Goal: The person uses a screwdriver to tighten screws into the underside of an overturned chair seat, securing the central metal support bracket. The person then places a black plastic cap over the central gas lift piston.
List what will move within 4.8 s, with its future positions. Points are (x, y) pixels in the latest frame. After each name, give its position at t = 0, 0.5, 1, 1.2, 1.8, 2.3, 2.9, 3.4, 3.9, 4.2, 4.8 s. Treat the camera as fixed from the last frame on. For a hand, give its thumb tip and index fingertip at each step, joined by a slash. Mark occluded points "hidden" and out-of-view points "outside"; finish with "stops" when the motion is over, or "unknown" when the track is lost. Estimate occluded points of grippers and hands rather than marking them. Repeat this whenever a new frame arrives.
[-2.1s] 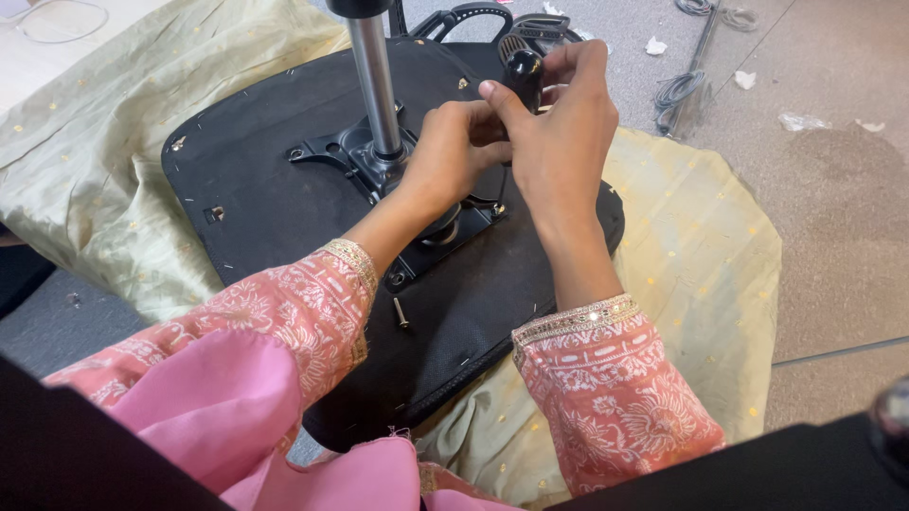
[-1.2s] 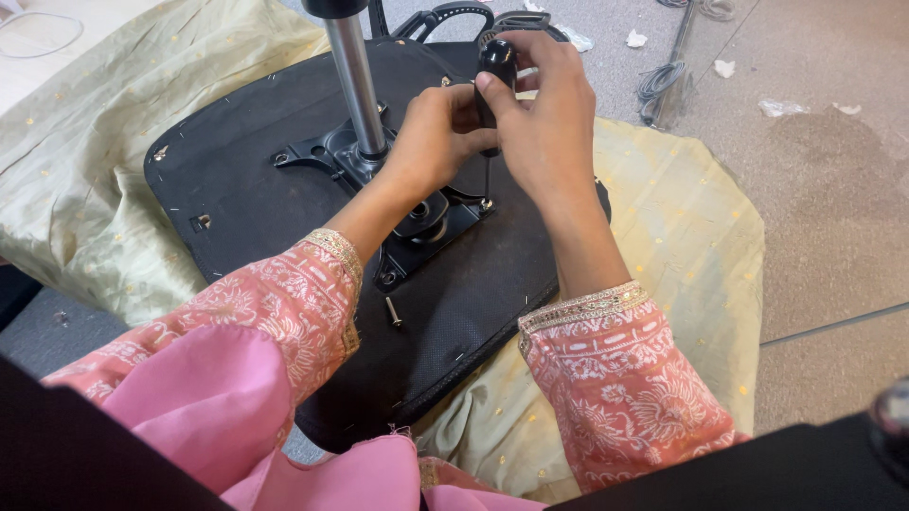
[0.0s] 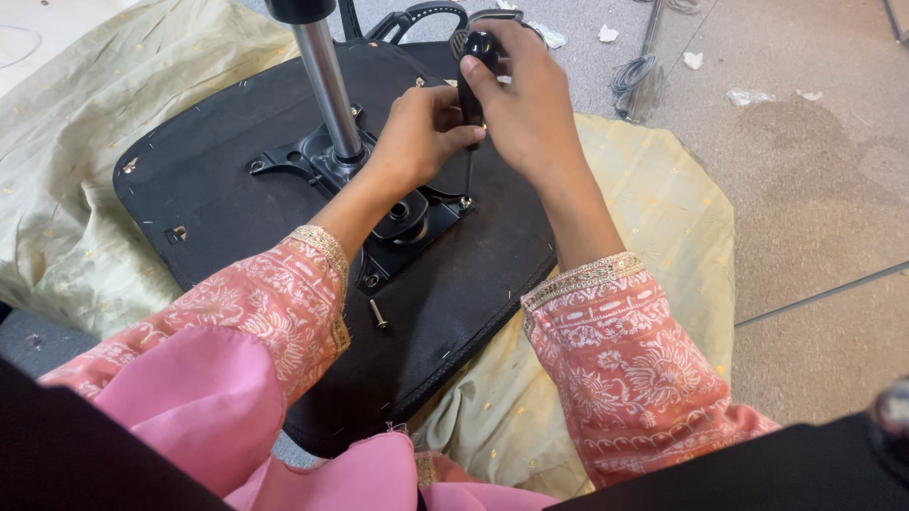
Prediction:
black-handled screwdriver: (473, 119) (476, 118) (466, 117) (467, 120) (468, 117) (467, 118) (470, 116) (461, 108) (312, 164) (180, 246) (234, 277)
left hand: (481, 134)/(480, 109) (485, 135)/(477, 115) (474, 130)/(455, 117) (471, 130)/(471, 112) (481, 130)/(483, 105) (475, 136)/(449, 132) (472, 133)/(449, 129) (470, 118)/(454, 106) (338, 176)/(324, 158) (184, 240)/(185, 241) (217, 269)/(228, 274)
right hand: (464, 61)/(476, 25) (452, 72)/(490, 41) (448, 71)/(483, 43) (458, 69)/(472, 17) (452, 66)/(476, 19) (441, 72)/(491, 47) (439, 64)/(494, 40) (473, 46)/outside (464, 180)/(485, 183) (466, 189)/(486, 188) (485, 195)/(471, 190)

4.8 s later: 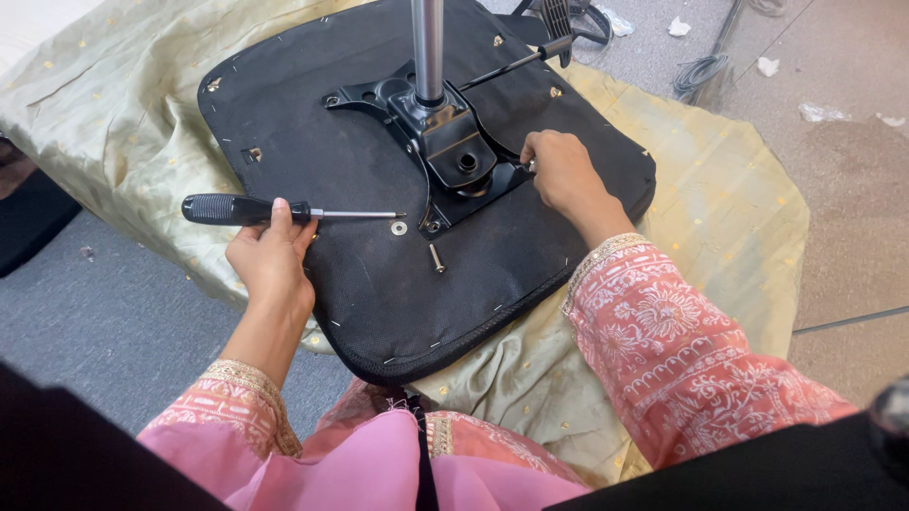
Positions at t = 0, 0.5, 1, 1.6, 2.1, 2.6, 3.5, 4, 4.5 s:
black-handled screwdriver: (294, 212) (298, 211) (299, 211) (285, 206) (248, 225) (247, 233) (298, 224) stops
short silver screw: (531, 166) (534, 160) (534, 163) (527, 163) (518, 153) (370, 238) stops
silver washer: (399, 227) (399, 227) (399, 227) (399, 227) (399, 227) (398, 228) (397, 228) (396, 218) (535, 156)
left hand: (280, 201)/(288, 209) (279, 202)/(284, 214) (278, 202)/(282, 212) (253, 207)/(277, 206) (217, 232)/(241, 227) (211, 239)/(239, 234) (269, 224)/(291, 223) (271, 225)/(289, 226) (270, 228)/(287, 229)
right hand: (545, 169)/(531, 162) (539, 146)/(560, 160) (535, 165)/(541, 157) (533, 168)/(530, 159) (524, 158)/(525, 149) (369, 242)/(365, 216) (400, 233)/(406, 224) (400, 222)/(405, 209) (543, 153)/(544, 151)

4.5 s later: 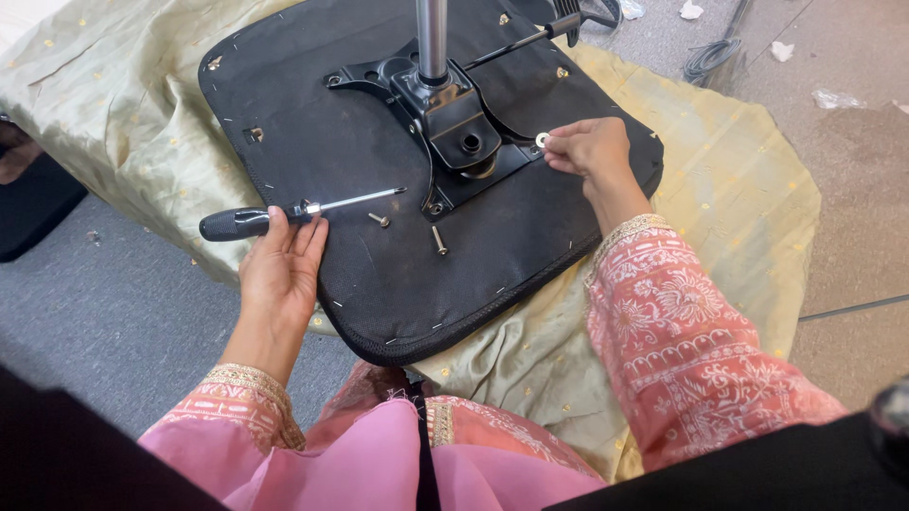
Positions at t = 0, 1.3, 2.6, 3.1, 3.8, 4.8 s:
long silver screw: (439, 240) (439, 240) (438, 233) (442, 230) (532, 170) (572, 132)
right hand: (550, 139)/(551, 137) (554, 141)/(557, 148) (434, 257)/(448, 232) (447, 233)/(458, 229) (558, 141)/(549, 133) (575, 123)/(568, 115)

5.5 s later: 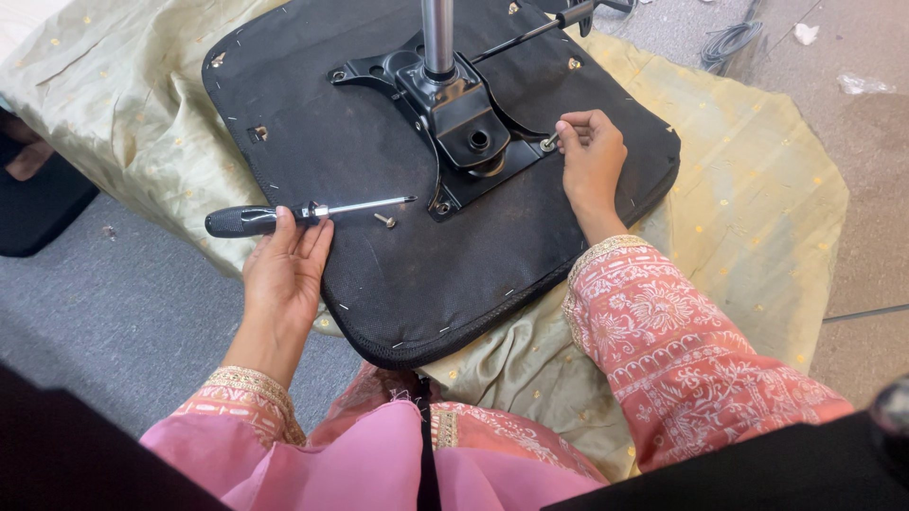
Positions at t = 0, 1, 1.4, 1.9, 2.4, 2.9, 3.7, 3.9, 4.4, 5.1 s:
right hand: (562, 122)/(563, 121) (559, 122)/(562, 121) (557, 123)/(561, 122) (550, 127)/(556, 122) (547, 130)/(558, 128) (537, 131)/(563, 130) (549, 136)/(561, 133) (542, 126)/(564, 139) (560, 140)/(553, 125) (539, 124)/(570, 136)

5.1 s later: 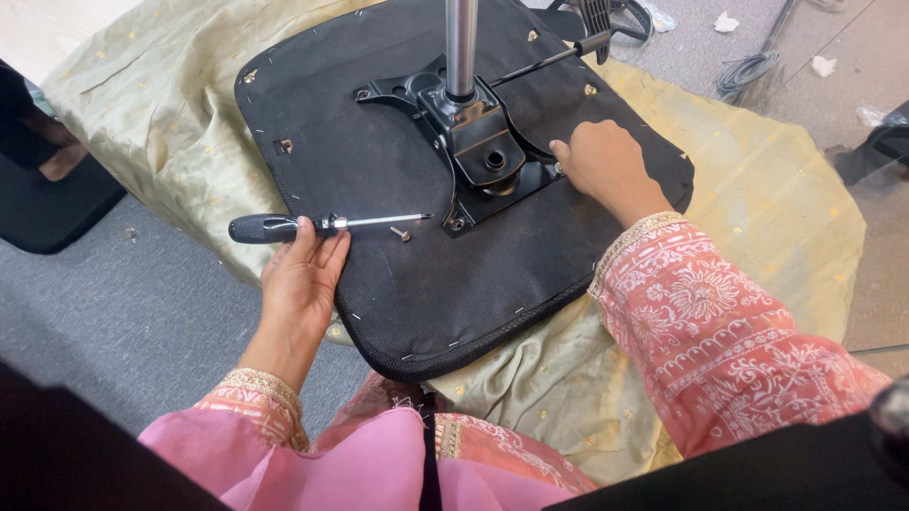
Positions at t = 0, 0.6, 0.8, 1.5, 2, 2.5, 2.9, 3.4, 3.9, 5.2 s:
black-handled screwdriver: (330, 224) (420, 137) (521, 89) (607, 57) (607, 59) (607, 59) (609, 60) (609, 61) (604, 59) (612, 71)
left hand: (303, 223)/(314, 228) (430, 150)/(435, 130) (528, 97)/(531, 82) (611, 63)/(620, 44) (608, 65)/(617, 44) (611, 63)/(621, 48) (612, 62)/(623, 46) (611, 64)/(620, 63) (610, 73)/(607, 59) (617, 59)/(608, 26)
right hand: (553, 144)/(583, 156) (540, 92)/(531, 71) (547, 55)/outside (620, 18)/outside (619, 20)/outside (621, 19)/outside (619, 19)/(632, 0) (611, 20)/outside (619, 7)/outside (611, 13)/outside

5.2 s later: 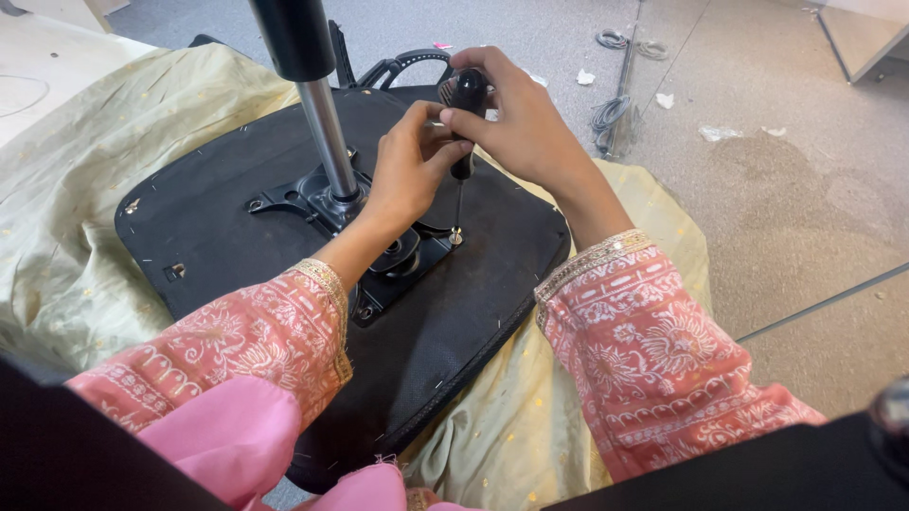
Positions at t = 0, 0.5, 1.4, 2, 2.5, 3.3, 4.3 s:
left hand: (466, 142)/(453, 117) (473, 151)/(455, 127) (472, 152)/(463, 133) (476, 155)/(470, 149) (472, 155)/(472, 134) (478, 164)/(472, 152) (477, 154)/(469, 146)
right hand: (445, 113)/(456, 61) (440, 115)/(483, 78) (433, 116)/(479, 74) (446, 119)/(454, 72) (435, 118)/(461, 69) (435, 113)/(491, 91) (453, 118)/(453, 71)

